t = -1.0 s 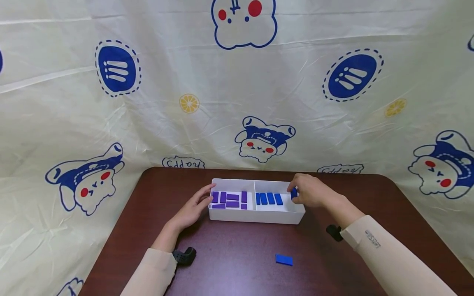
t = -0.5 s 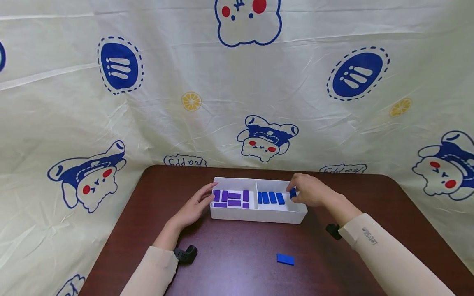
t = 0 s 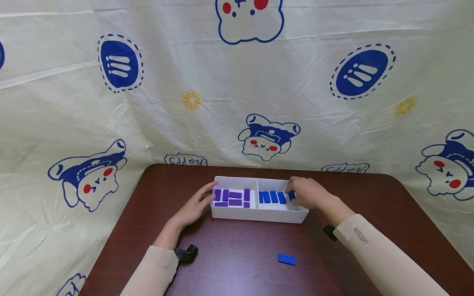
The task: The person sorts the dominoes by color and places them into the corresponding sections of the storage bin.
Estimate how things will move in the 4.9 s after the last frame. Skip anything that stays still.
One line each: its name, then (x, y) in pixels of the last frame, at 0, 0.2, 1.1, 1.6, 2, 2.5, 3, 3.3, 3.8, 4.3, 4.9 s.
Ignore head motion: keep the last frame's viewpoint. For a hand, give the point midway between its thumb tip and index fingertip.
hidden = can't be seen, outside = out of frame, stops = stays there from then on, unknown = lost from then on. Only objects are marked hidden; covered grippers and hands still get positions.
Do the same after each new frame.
right hand: (296, 197) (296, 197) (295, 198) (295, 197) (295, 196) (296, 196) (298, 199) (300, 207) (297, 228) (290, 261) (289, 259)

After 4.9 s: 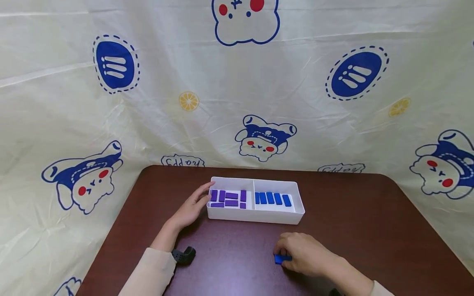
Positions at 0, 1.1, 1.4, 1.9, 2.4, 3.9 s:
blue domino: (282, 259) (278, 206) (277, 200) (275, 197) (273, 199) (271, 208)
right hand: (286, 259) (280, 208) (280, 203) (278, 200) (277, 202) (277, 208)

